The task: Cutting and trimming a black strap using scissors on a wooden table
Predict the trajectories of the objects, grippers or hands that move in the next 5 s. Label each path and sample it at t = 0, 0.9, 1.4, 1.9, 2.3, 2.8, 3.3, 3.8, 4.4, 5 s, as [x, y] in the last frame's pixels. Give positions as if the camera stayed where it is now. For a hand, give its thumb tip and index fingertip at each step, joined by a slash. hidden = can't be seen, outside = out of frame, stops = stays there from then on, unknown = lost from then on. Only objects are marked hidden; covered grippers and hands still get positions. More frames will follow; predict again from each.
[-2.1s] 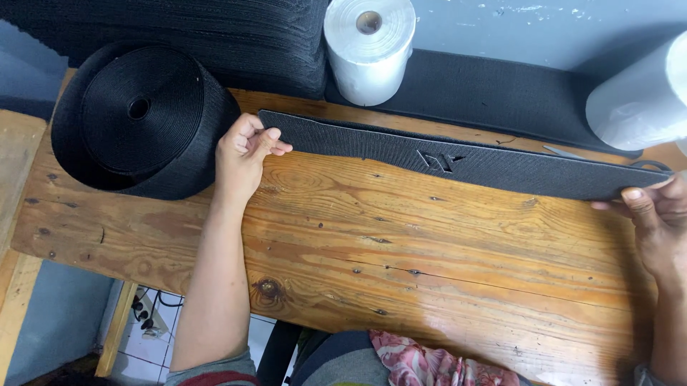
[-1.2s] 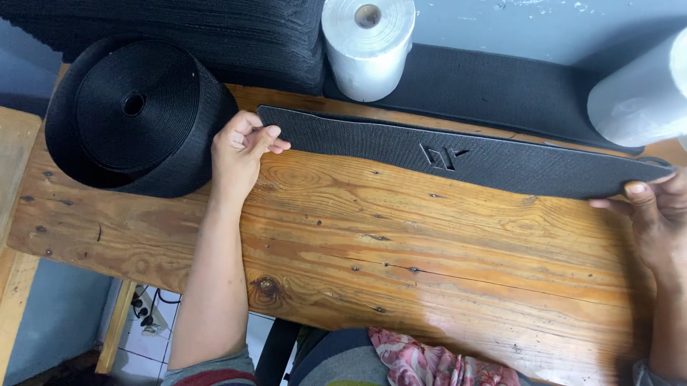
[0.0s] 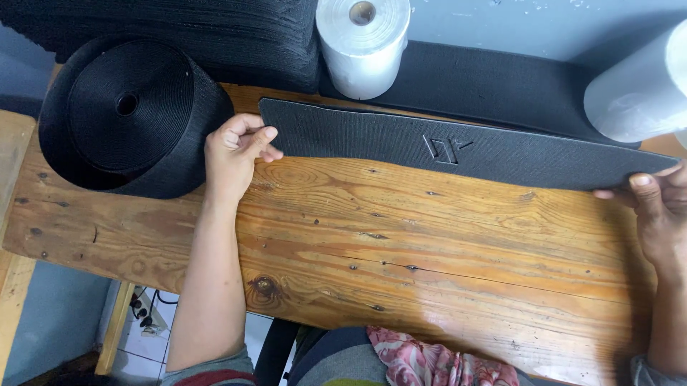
black strap with embossed logo: [459, 150] [458, 151] [457, 154] [445, 150] [444, 144] [448, 148] [454, 148] stops
right hand: [640, 172]/[639, 159] [641, 172]/[639, 158] [638, 174]/[640, 152] [630, 174]/[650, 180] [632, 172]/[643, 182] [635, 169]/[644, 180] [640, 168]/[644, 172] [641, 170]/[647, 175] [644, 167]/[653, 172] [643, 168]/[654, 169]

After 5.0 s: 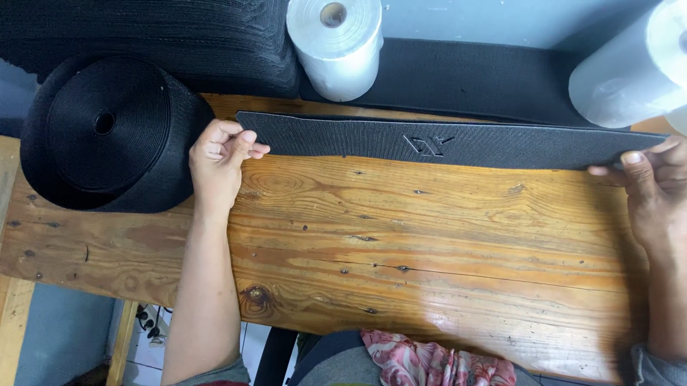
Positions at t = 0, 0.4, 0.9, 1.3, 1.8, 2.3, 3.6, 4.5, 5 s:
black strap with embossed logo: [440, 145] [440, 143] [437, 147] [436, 149] [434, 150] [440, 148] [448, 150] [426, 147] [422, 149]
left hand: [250, 133]/[243, 136] [250, 134]/[244, 134] [249, 132]/[242, 135] [249, 130]/[242, 134] [247, 131]/[240, 134] [250, 132]/[243, 136] [257, 137]/[254, 147] [242, 130]/[239, 139] [243, 129]/[242, 137]
right hand: [633, 154]/[645, 153] [631, 153]/[643, 153] [627, 156]/[639, 152] [627, 156]/[638, 150] [625, 156]/[633, 159] [631, 153]/[641, 141] [641, 152]/[645, 128] [619, 160]/[628, 174] [607, 163]/[613, 180]

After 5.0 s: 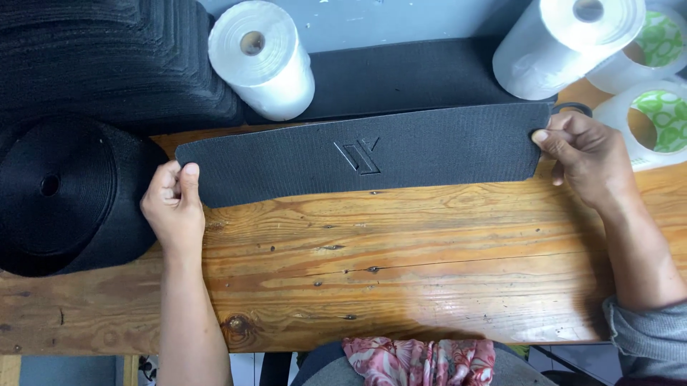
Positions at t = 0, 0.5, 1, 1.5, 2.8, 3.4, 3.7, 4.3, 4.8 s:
black strap with embossed logo: [365, 152] [367, 156] [381, 159] [384, 158] [342, 201] [315, 219] [311, 234] [270, 251] [266, 244]
left hand: [189, 166]/[191, 173] [197, 167]/[201, 172] [210, 169]/[210, 175] [213, 169]/[208, 177] [182, 224]/[176, 221] [160, 247]/[151, 246] [161, 272]/[151, 277] [375, 183]/[364, 170] [374, 176]/[361, 182]
right hand: [537, 133]/[546, 149] [537, 135]/[548, 147] [543, 130]/[553, 138] [546, 131]/[550, 131] [493, 165]/[501, 172] [458, 178]/[458, 183] [452, 183]/[452, 189] [400, 194]/[396, 189] [395, 195]/[392, 192]

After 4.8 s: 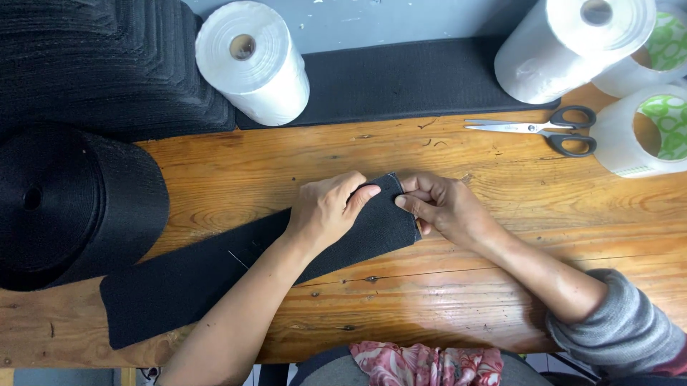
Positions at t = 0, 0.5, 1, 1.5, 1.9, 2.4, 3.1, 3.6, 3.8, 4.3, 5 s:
black-handled scissors: [540, 129] [540, 129] [540, 129] [540, 129] [540, 129] [540, 129] [504, 139] [476, 151] [476, 151] [476, 151] [467, 159]
left hand: [374, 186]/[361, 192] [371, 186]/[355, 190] [370, 188]/[345, 183] [371, 188]/[348, 179] [365, 182]/[347, 173] [365, 178]/[347, 174] [361, 179]/[346, 171] [363, 178]/[347, 171] [364, 180]/[348, 171] [362, 181]/[346, 173] [358, 178]/[339, 176]
right hand: [396, 204]/[392, 201] [398, 211]/[401, 215] [408, 223]/[401, 219] [402, 217]/[402, 223] [407, 213]/[408, 220] [417, 205]/[413, 203] [504, 157]/[501, 148] [405, 195]/[407, 187] [409, 184]/[412, 185] [452, 167]/[465, 172] [494, 178]/[501, 157]

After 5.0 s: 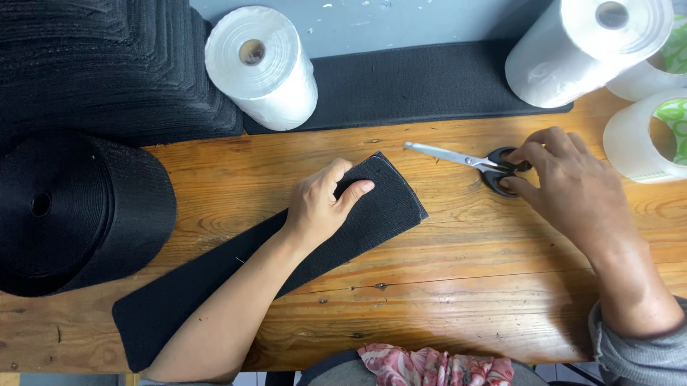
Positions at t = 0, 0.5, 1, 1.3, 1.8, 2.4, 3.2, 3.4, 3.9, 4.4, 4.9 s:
black strap with embossed logo: [272, 258] [263, 253] stops
black-handled scissors: [479, 164] [447, 181] [444, 223] [440, 222] [435, 224] [433, 219] stops
left hand: [368, 184]/[349, 181] [353, 171]/[334, 167] [344, 167]/[325, 160] [344, 168]/[326, 162] [346, 170]/[328, 163] [348, 170]/[329, 165] stops
right hand: [507, 183]/[514, 162] [463, 212]/[462, 216] [455, 274]/[473, 251] [453, 272]/[481, 261] [446, 275]/[469, 262] [443, 269]/[468, 256] [441, 264]/[471, 254] stops

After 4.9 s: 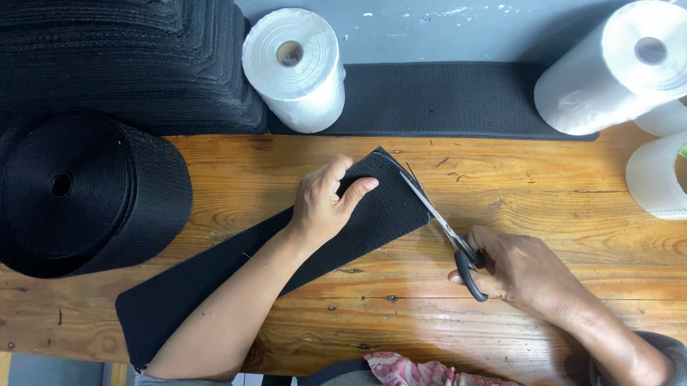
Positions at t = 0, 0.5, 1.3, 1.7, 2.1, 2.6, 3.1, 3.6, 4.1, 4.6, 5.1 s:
left hand: [372, 181]/[354, 175] [374, 185]/[355, 178] [376, 189]/[356, 179] [376, 189]/[357, 179] [377, 189]/[358, 188] [377, 189]/[359, 189] [381, 195]/[362, 190] [381, 193]/[361, 189] [384, 198]/[365, 190] stops

